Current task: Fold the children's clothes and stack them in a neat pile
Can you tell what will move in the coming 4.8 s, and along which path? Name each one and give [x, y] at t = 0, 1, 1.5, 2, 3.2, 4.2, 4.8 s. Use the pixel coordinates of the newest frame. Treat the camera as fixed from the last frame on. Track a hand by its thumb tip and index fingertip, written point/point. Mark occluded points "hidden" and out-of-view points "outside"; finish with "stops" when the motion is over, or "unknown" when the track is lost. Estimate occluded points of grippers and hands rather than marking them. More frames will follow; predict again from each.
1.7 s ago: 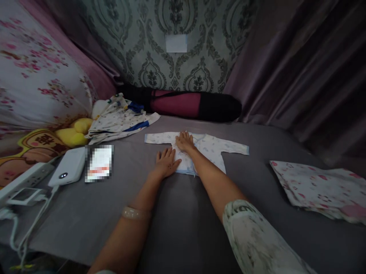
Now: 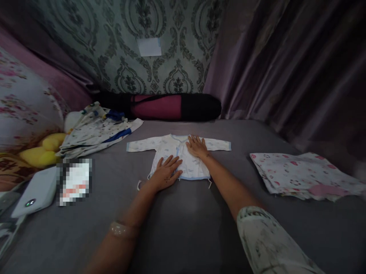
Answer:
left hand: [181, 172]/[183, 161] [185, 164]/[183, 163] [196, 148]/[196, 148] [203, 147]/[200, 140] [188, 139]/[186, 134] [180, 141]/[181, 138] [176, 144]/[178, 139]
right hand: [187, 143]/[189, 137] [225, 141]/[223, 137] [227, 144]/[227, 143] [227, 136]/[227, 136] unknown

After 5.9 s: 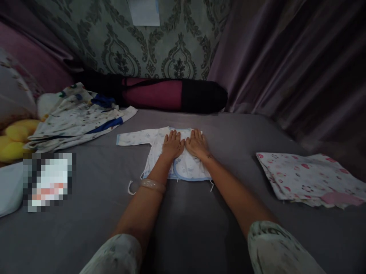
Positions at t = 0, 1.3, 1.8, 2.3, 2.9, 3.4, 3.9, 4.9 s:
left hand: [184, 140]/[179, 133] [162, 139]/[159, 131] [153, 136]/[150, 129] [126, 137]/[118, 137] [127, 140]/[122, 140] [122, 124]/[124, 122] [140, 115]/[142, 119] [160, 136]/[162, 129]
right hand: [188, 138]/[192, 131] [188, 138]/[192, 130] [178, 146]/[181, 136] [169, 141]/[173, 132] [161, 134]/[159, 135] [151, 142]/[156, 130] [162, 127]/[163, 126] [184, 131]/[181, 134]

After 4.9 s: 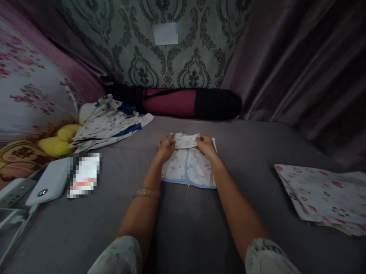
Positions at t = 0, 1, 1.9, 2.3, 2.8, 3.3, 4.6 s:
left hand: [173, 142]/[175, 135] [182, 146]/[186, 137] [185, 143]/[183, 137] [185, 144]/[182, 137] [189, 146]/[188, 140] [183, 144]/[177, 138] [180, 158]/[178, 148]
right hand: [196, 138]/[194, 141] [186, 144]/[185, 137] [189, 144]/[189, 137] [189, 144]/[189, 138] [191, 144]/[193, 138] [199, 142]/[207, 138] [194, 157]/[195, 145]

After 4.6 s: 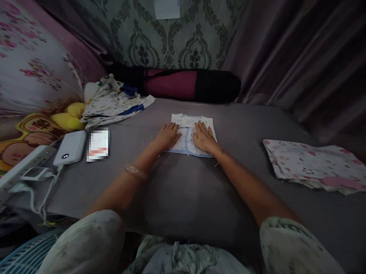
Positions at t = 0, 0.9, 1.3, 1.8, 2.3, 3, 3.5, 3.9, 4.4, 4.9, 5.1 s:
white baby shirt with blue trim: [190, 135] [190, 135] [190, 135] [191, 136] [192, 136] [192, 127] [193, 122] [192, 125] [195, 124] [191, 124] [191, 124]
left hand: [181, 133]/[179, 126] [182, 152]/[181, 141] [179, 155]/[178, 143] [168, 153]/[170, 151] [167, 151]/[170, 150] [168, 130]/[173, 127] [172, 115]/[176, 111] [172, 117]/[170, 114] [180, 116]/[176, 112] [188, 123]/[189, 119] [188, 123]/[189, 119]

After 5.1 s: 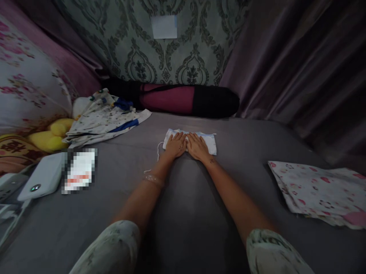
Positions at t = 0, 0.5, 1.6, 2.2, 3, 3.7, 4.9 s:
left hand: [186, 141]/[186, 136] [180, 139]/[178, 133] [179, 138]/[174, 133] [185, 138]/[182, 131] [189, 141]/[189, 135] [172, 134]/[172, 130] [163, 132]/[163, 128]
right hand: [188, 142]/[187, 135] [194, 140]/[196, 134] [200, 141]/[204, 134] [196, 139]/[198, 132] [191, 142]/[191, 134] [185, 138]/[187, 131] [171, 139]/[175, 132]

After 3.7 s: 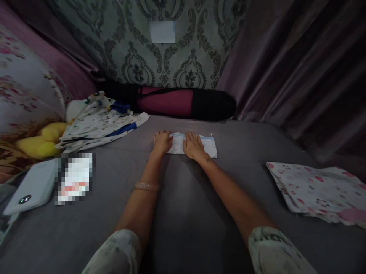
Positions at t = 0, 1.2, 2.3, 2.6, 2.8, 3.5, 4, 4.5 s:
left hand: [172, 137]/[172, 133] [163, 135]/[162, 131] [168, 129]/[170, 128] [181, 138]/[183, 132] [182, 142]/[182, 138] [186, 140]/[185, 136] [185, 143]/[184, 137] [181, 141]/[179, 136]
right hand: [185, 141]/[187, 134] [171, 142]/[175, 135] [171, 137]/[172, 131] [184, 140]/[184, 134] [185, 143]/[184, 137] [191, 141]/[192, 134] [191, 141]/[192, 136] [199, 142]/[201, 136]

